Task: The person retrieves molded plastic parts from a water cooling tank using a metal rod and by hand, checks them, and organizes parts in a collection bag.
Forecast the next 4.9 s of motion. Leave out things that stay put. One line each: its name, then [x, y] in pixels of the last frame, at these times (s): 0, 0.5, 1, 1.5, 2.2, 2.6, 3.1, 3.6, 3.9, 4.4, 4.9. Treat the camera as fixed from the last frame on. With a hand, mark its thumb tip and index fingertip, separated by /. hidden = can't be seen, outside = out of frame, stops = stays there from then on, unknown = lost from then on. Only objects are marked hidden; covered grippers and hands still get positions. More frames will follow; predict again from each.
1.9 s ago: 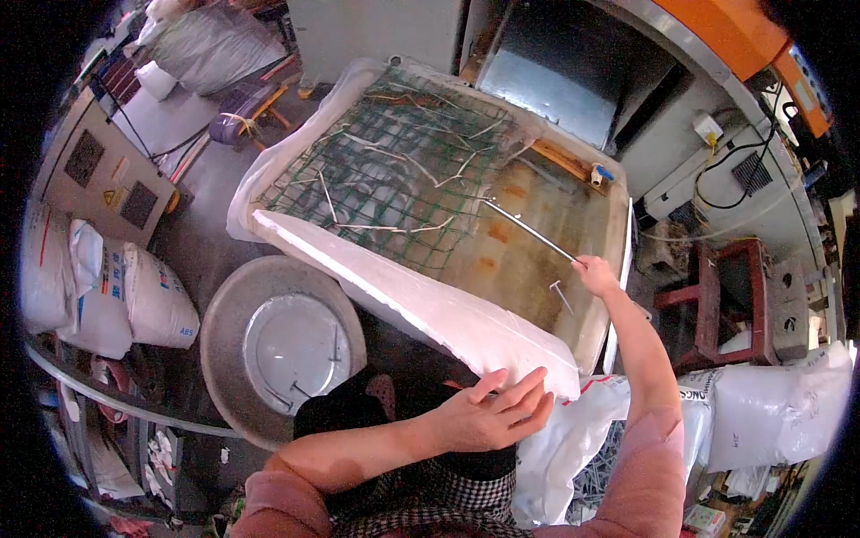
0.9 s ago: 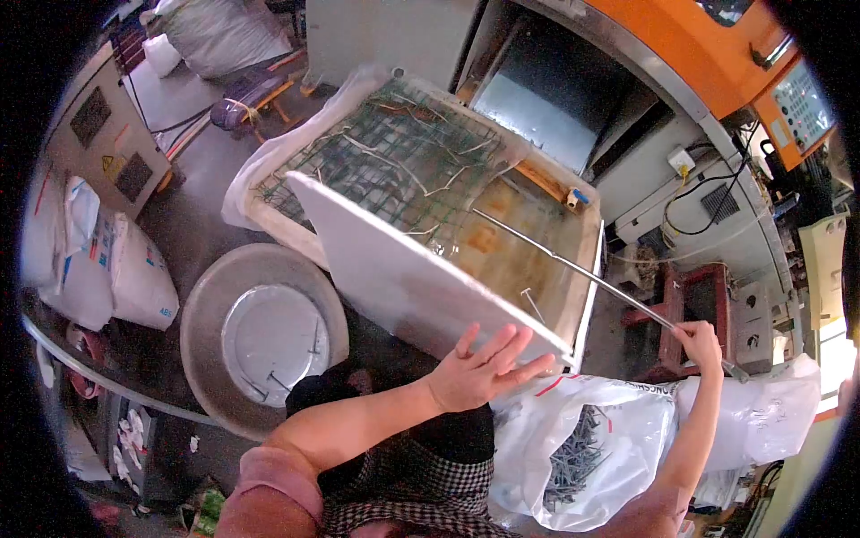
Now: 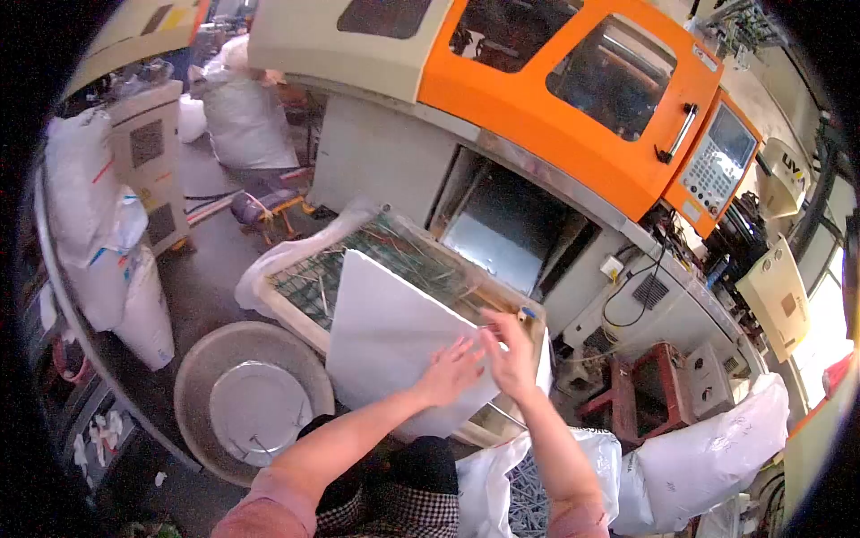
left hand: [478, 374]/[478, 346] [383, 369]/[379, 360] [409, 370]/[409, 370] [443, 399]/[448, 406] [437, 406]/[438, 407] [436, 403]/[428, 396] [434, 407]/[425, 397] unknown
right hand: [483, 334]/[487, 309] [441, 336]/[459, 324] [403, 367]/[377, 372] [438, 398]/[410, 396] [427, 406]/[405, 402] stops

